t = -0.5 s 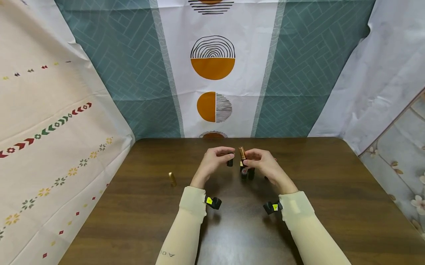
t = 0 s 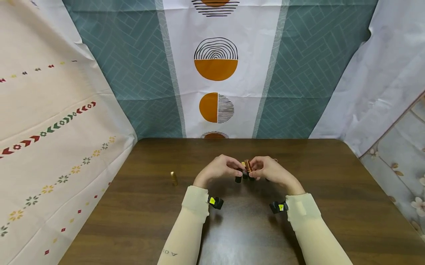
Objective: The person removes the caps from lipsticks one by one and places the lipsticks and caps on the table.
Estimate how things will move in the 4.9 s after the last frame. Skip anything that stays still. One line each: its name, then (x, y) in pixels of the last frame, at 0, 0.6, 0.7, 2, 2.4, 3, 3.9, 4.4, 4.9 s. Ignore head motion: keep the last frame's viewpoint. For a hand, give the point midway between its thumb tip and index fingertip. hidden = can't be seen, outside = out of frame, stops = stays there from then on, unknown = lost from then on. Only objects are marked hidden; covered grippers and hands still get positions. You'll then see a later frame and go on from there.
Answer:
black round lipstick cap: (238, 177) (241, 184) stops
red lipstick with copper sleeve and black base: (248, 169) (251, 180) (251, 181) (249, 185) stops
left hand: (241, 172) (242, 183) (242, 184) (242, 187) (239, 184) (232, 169) (205, 155) (185, 160) (178, 171)
right hand: (247, 173) (250, 183) (250, 183) (247, 187) (247, 187) (245, 172) (225, 170) (212, 172) (203, 174)

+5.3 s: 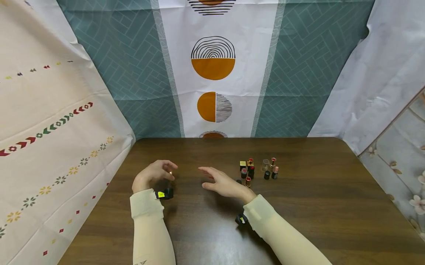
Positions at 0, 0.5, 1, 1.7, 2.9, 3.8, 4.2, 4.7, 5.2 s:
slim gold lipstick tube: (175, 180) (177, 180) (195, 174) (205, 164) (219, 154) (222, 155) (230, 149) (231, 151) (230, 156)
small gold lipstick cap: (171, 174) (173, 171) (191, 166) (203, 154) (216, 147) (212, 145) (218, 150) (219, 153) (221, 156)
left hand: (172, 175) (174, 171) (190, 165) (204, 154) (216, 144) (210, 138) (218, 143) (220, 147) (222, 155)
right hand: (198, 176) (197, 178) (196, 176) (202, 166) (216, 157) (221, 159) (228, 151) (228, 151) (227, 159)

